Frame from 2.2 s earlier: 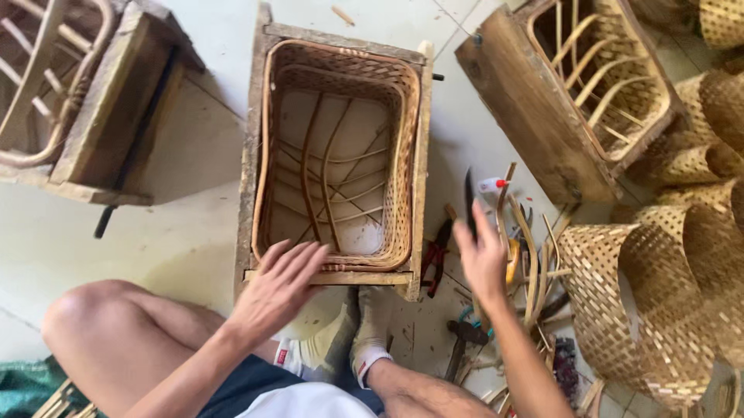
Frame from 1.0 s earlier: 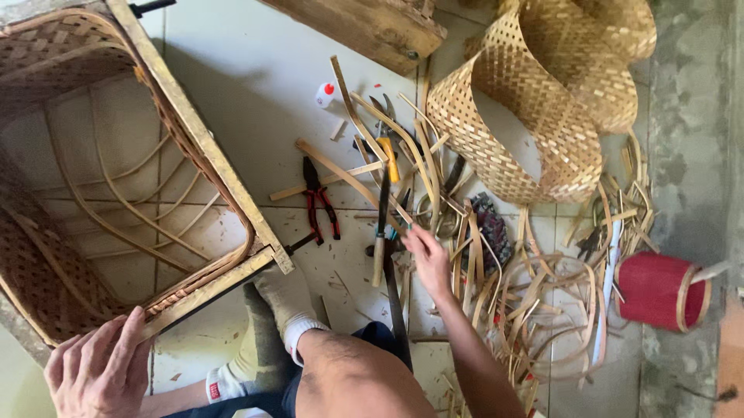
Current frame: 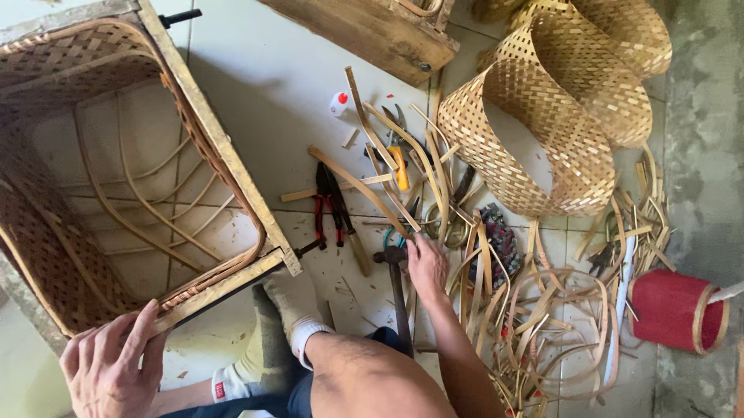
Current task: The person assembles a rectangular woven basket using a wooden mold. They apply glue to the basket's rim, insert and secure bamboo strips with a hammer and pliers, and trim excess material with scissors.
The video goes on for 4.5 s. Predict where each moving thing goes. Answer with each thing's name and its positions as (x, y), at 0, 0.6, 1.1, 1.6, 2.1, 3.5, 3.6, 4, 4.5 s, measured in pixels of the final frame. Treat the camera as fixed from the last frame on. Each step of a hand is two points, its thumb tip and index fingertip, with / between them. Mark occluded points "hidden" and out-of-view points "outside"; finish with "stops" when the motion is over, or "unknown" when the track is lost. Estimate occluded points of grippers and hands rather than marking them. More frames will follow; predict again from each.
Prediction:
green-handled scissors: (399, 236) (402, 225) (403, 212) (463, 203) (263, 257) (224, 262) (226, 260) (237, 248) (199, 265)
left hand: (160, 335)/(150, 304) (167, 329)/(155, 297) (155, 322)/(140, 284) (154, 320)/(132, 284) (153, 322)/(135, 283) (143, 340)/(98, 318) (140, 339)/(98, 317) (140, 338)/(100, 315) (135, 339)/(94, 314)
right hand: (407, 240)/(414, 231) (395, 229)/(411, 226) (390, 213)/(405, 208) (460, 204)/(462, 194) (260, 283)/(275, 246) (222, 290)/(231, 249) (225, 286)/(237, 246) (238, 274)/(252, 237) (198, 290)/(214, 252)

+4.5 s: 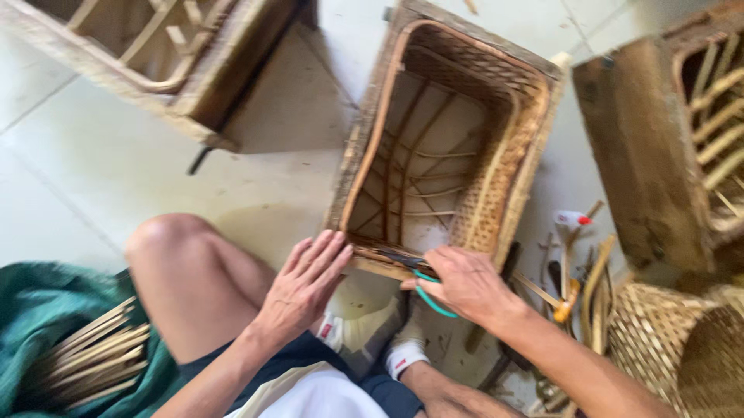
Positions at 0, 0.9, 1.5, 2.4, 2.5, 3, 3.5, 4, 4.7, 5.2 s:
green-handled scissors: (418, 272) hidden hidden hidden hidden hidden (510, 393) (510, 393) hidden hidden
long bamboo strip: hidden hidden (262, 328) outside outside (554, 393) (490, 346) (410, 259) (394, 281) (387, 284)
left hand: (339, 278)/(346, 245) (95, 315)/(91, 306) (409, 332)/(426, 296) (32, 288)/(20, 284) outside (230, 236)/(247, 185) (351, 138)/(323, 63) (382, 124)/(404, 68) (369, 263)/(328, 254) (445, 292)/(439, 291)
right hand: (408, 289)/(434, 272) (501, 264)/(512, 247) (493, 323)/(489, 276) outside outside (600, 304)/(592, 255) (585, 230)/(641, 197) (534, 151)/(562, 128) (494, 167)/(516, 139) (492, 170)/(517, 141)

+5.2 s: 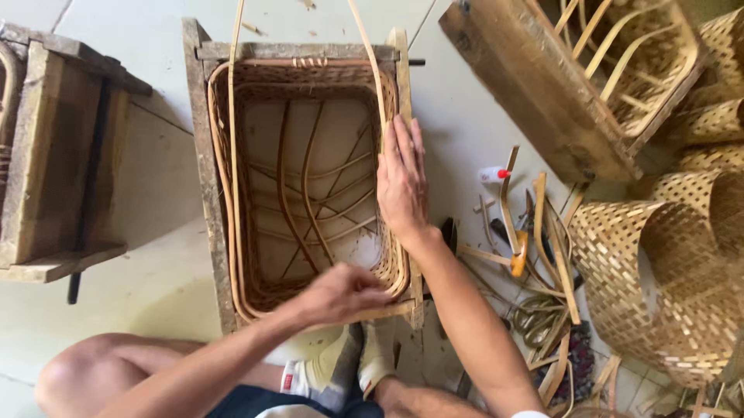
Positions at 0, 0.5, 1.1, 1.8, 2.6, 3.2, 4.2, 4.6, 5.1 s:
long bamboo strip: (320, 313) (327, 305) (327, 305) (328, 309) (330, 307) (348, 302) (330, 299) stops
left hand: (382, 295)/(381, 293) (377, 266)/(366, 276) (277, 89)/(291, 77) (323, 92)/(316, 56) (372, 82)/(340, 31) (247, 134)/(216, 85) (242, 151)/(216, 97) (234, 102)/(190, 72) (230, 112)/(183, 75)
right hand: (383, 159)/(392, 123) (382, 162)/(389, 127) (362, 172)/(411, 121) (377, 120)/(393, 97) (362, 88)/(411, 38) (271, 318)/(275, 300) (268, 61)/(292, 60) (278, 80)/(289, 78) (341, 80)/(345, 69)

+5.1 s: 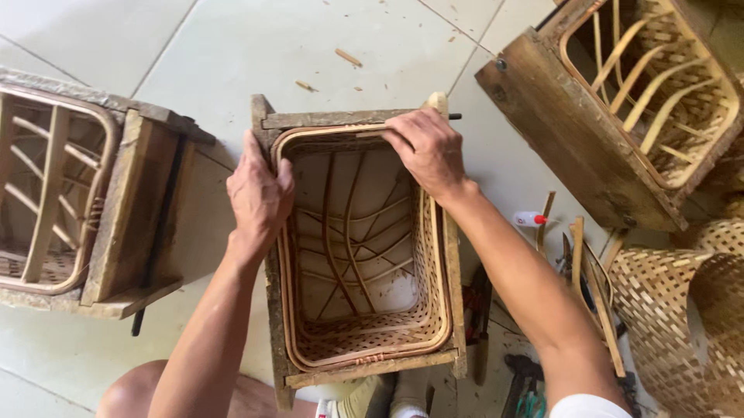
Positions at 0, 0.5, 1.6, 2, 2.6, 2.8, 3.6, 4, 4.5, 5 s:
long bamboo strip: (370, 354) (370, 354) (359, 361) (356, 363) (372, 352) stops
yellow-handled pruning shears: (566, 261) (566, 261) (566, 261) (566, 261) (566, 301) (601, 329) (408, 219) (377, 198) (373, 190) (372, 191)
left hand: (282, 164)/(243, 132) (329, 142)/(354, 129) unknown
right hand: (386, 136)/(391, 127) (386, 138)/(387, 133) (577, 318)/(579, 308) (570, 276)/(585, 270) (553, 301)/(580, 288) (590, 340)/(620, 325) (387, 237)/(388, 211) (361, 216)/(367, 210) (361, 208)/(368, 198) (363, 208)/(367, 206)

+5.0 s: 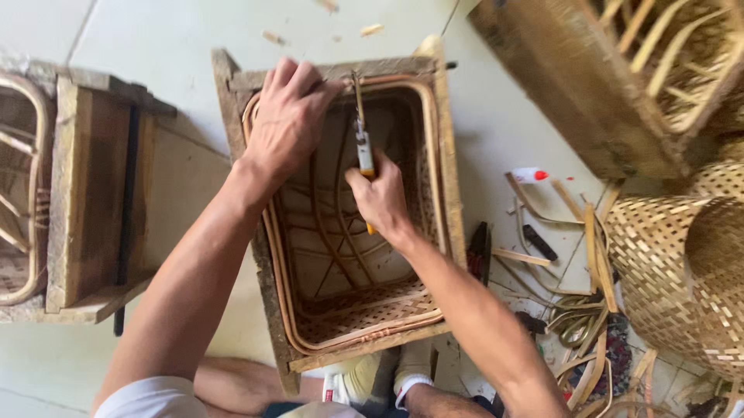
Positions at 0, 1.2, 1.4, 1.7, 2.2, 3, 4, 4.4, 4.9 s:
long bamboo strip: (372, 329) (373, 328) (375, 326) (378, 326) (379, 325) (378, 330) (393, 332) (406, 327) (361, 345)
yellow-handled pruning shears: (364, 154) (562, 272) stops
left hand: (323, 101)/(341, 84) (345, 109)/(345, 91) (341, 114)/(336, 89) (340, 124)/(342, 105) (339, 122)/(345, 110) (345, 122)/(342, 113) (324, 125)/(321, 121) (333, 126)/(323, 122) (299, 134)/(296, 136)
right hand: (354, 175)/(358, 172) (364, 105)/(353, 113) (348, 85)/(346, 100) (360, 103)/(363, 104) (361, 102)/(367, 105) (411, 113)/(420, 98) (461, 301)/(464, 297) (344, 361)/(341, 348) (432, 335)/(425, 327)

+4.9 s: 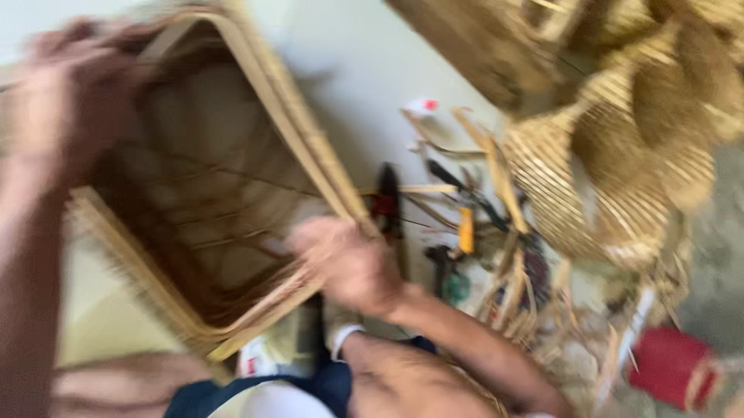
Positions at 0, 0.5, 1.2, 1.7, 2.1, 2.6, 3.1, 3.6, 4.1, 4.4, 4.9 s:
long bamboo strip: (267, 296) (281, 288) (299, 281) (295, 278) (301, 271) (291, 272) (301, 275) (300, 279) (302, 274) (296, 269) (281, 278)
dark metal hammer: (439, 267) (438, 271) (399, 205) (344, 206) (288, 260) (272, 276) (324, 313) (406, 239) (443, 262) (432, 257) hidden
left hand: (135, 75)/(131, 77) (130, 94)/(130, 89) (167, 61)/(158, 62) (166, 53)/(154, 64) (168, 55)/(153, 59) (160, 45)/(153, 51) (153, 51)/(161, 55) (142, 55)/(147, 62) (144, 76)/(153, 67) (148, 61)/(151, 54) (139, 77)/(132, 38)
right hand: (325, 264)/(315, 256) (429, 296)/(445, 286) (423, 227)/(420, 210) (370, 213)/(374, 196) (310, 272)/(296, 255) (293, 290)/(279, 275) (353, 317)/(329, 287) (408, 255)/(413, 256) (437, 249)/(439, 254) (445, 223)/(447, 226) (85, 123)/(113, 99)

